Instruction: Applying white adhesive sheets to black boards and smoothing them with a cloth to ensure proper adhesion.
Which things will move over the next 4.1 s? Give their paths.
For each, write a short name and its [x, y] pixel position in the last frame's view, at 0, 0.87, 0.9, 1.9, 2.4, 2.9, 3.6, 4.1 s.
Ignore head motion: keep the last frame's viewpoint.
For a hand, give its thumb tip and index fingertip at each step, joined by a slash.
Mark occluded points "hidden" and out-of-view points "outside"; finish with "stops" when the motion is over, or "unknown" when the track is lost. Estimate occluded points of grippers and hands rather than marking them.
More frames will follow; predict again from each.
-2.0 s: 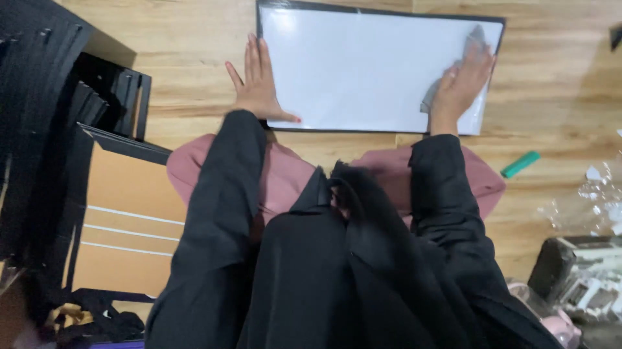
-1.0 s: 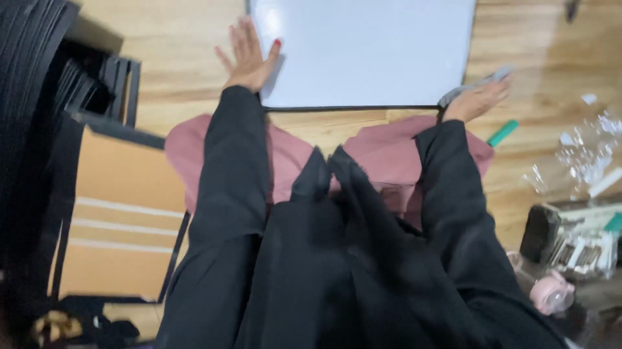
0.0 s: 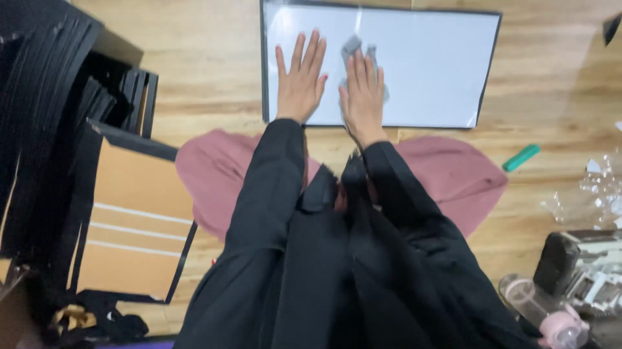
gray cloth: [362, 63] [396, 84] [398, 75] [505, 88] [478, 50] [348, 23] [369, 58] [500, 88]
left hand: [326, 72]/[324, 37] [323, 70]/[321, 34] [323, 69]/[322, 34] [328, 72]/[326, 37] [327, 71]/[327, 32] [325, 63]/[314, 26] [323, 61]/[315, 27] [291, 71]/[278, 39]
right hand: [342, 83]/[349, 55] [374, 106]/[392, 80] [378, 94]/[395, 68] [507, 88]/[515, 81] [479, 39]/[500, 29] [328, 38]/[338, 6] [369, 81]/[374, 60] [484, 86]/[509, 86]

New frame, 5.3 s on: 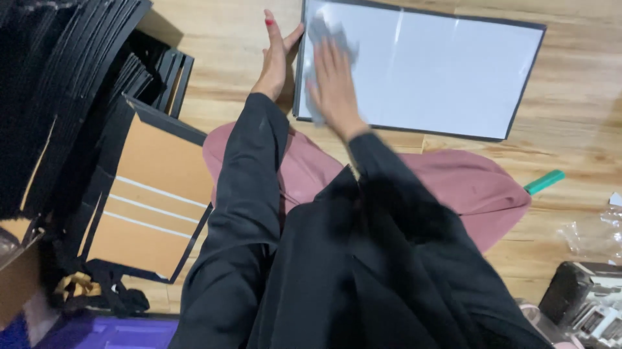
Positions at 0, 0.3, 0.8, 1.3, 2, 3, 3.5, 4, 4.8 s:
gray cloth: [328, 48] [315, 14] [388, 94] [384, 56] [425, 81] [325, 152] [498, 151] [519, 154] [517, 15]
black board with white lining: [414, 70] [414, 70] [414, 70] [415, 70] [424, 69] [368, 9] stops
black-edged brown board with white stripes: [155, 199] [155, 199] [155, 199] [161, 205] [157, 209] [326, 115] [443, 51] [415, 88] [415, 88]
left hand: [265, 32]/[286, 21] [257, 31]/[301, 26] [314, 66]/[297, 32] [200, 182]/[134, 151] [171, 176]/[110, 156] unknown
right hand: [307, 80]/[314, 48] [302, 50]/[299, 19] [376, 122]/[384, 99] [359, 78]/[375, 52] [402, 102]/[417, 76] [298, 147]/[329, 74] [524, 115]/[527, 106] [536, 115]/[556, 123] outside

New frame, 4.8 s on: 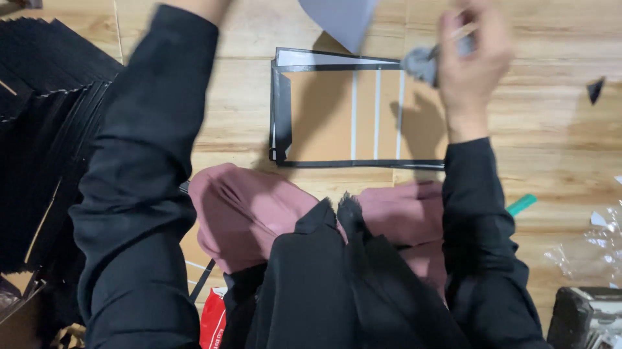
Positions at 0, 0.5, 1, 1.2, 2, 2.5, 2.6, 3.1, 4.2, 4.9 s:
gray cloth: [428, 62] hidden hidden hidden [487, 157] [486, 159] [485, 160] [485, 159] [484, 155] [500, 146]
white adhesive sheet: [340, 17] [453, 101] [457, 98] [409, 104] [382, 114] stops
left hand: outside/[314, 2] [401, 83]/[373, 58] [282, 69]/[280, 69] [279, 95]/[275, 97] [284, 117]/[277, 123] [284, 119]/[273, 124] [284, 121]/[275, 125] [284, 126]/[275, 127] [286, 125]/[276, 126] [287, 122]/[272, 116]

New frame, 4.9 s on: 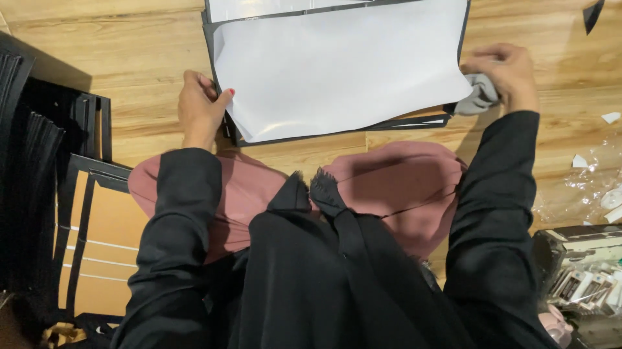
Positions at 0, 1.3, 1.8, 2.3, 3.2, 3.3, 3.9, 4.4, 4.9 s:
gray cloth: [478, 94] [373, 15] [309, 25] [294, 51] [439, 91] [444, 89] [231, 21] [260, 135] [449, 52]
black-edged brown board with white stripes: [338, 70] [338, 70] [338, 70] [338, 70] [338, 70] [338, 70] [338, 70] [343, 74] [354, 70]
white adhesive sheet: [340, 68] [339, 67] [339, 67] [339, 67] [339, 67] [339, 67] [339, 67] [344, 74] [354, 70]
left hand: [230, 91]/[208, 86] [249, 69]/[232, 35] [243, 72]/[228, 36] [246, 72]/[228, 37] [228, 81]/[213, 42] [228, 81]/[213, 41] [190, 59]/[199, 34] [227, 62]/[195, 37] [262, 88]/[228, 60]
right hand: [474, 58]/[478, 53] [372, 31]/[380, 6] [304, 36]/[298, 12] [301, 65]/[295, 40] [423, 89]/[447, 74] [427, 87]/[456, 79] [214, 54]/[202, 21] [258, 154]/[242, 146] [443, 55]/[462, 32]

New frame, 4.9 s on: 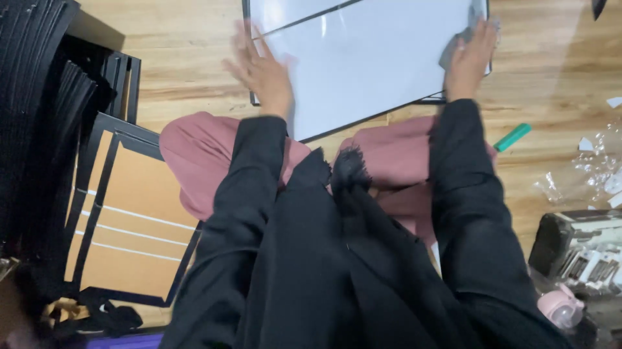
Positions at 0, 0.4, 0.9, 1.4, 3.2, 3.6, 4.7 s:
gray cloth: [465, 44] [468, 68] [351, 12] [343, 18] [465, 64] [411, 67] [450, 97]
black-edged brown board with white stripes: [374, 58] [371, 46] stops
white adhesive sheet: [374, 58] [371, 46] stops
left hand: [289, 68]/[262, 36] [310, 113]/[327, 63] [312, 52]/[299, 14] [309, 50]/[298, 14] [301, 47]/[290, 14] [299, 56]/[279, 20] [294, 56]/[274, 23]
right hand: [459, 47]/[477, 25] [467, 67]/[487, 53] [330, 37]/[343, 5] [325, 47]/[331, 16] [442, 72]/[463, 56] [386, 79]/[414, 64] [442, 103]/[439, 107]

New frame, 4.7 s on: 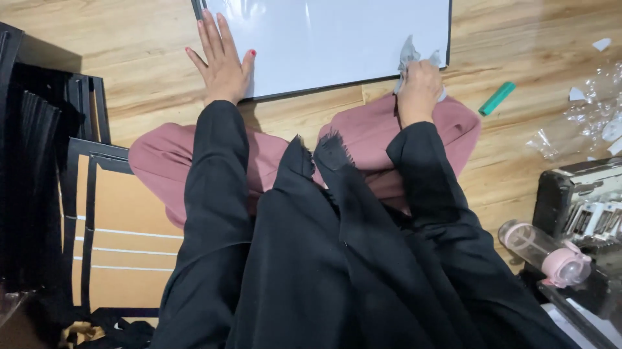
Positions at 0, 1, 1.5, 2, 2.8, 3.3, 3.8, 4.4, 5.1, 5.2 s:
gray cloth: [418, 63] [413, 93] [423, 13] [421, 16] outside outside outside outside outside outside
left hand: [250, 49]/[219, 17] [250, 47]/[218, 16] [250, 54]/[218, 17] [252, 51]/[220, 14] [253, 48]/[220, 14] [257, 51]/[214, 13] [242, 41]/[209, 13] [240, 38]/[201, 9] stops
right hand: [411, 71]/[408, 76] [420, 92]/[421, 92] [402, 26]/[417, 5] [418, 22]/[428, 12] outside [227, 5]/outside outside [270, 17]/outside [251, 12]/outside [254, 23]/outside

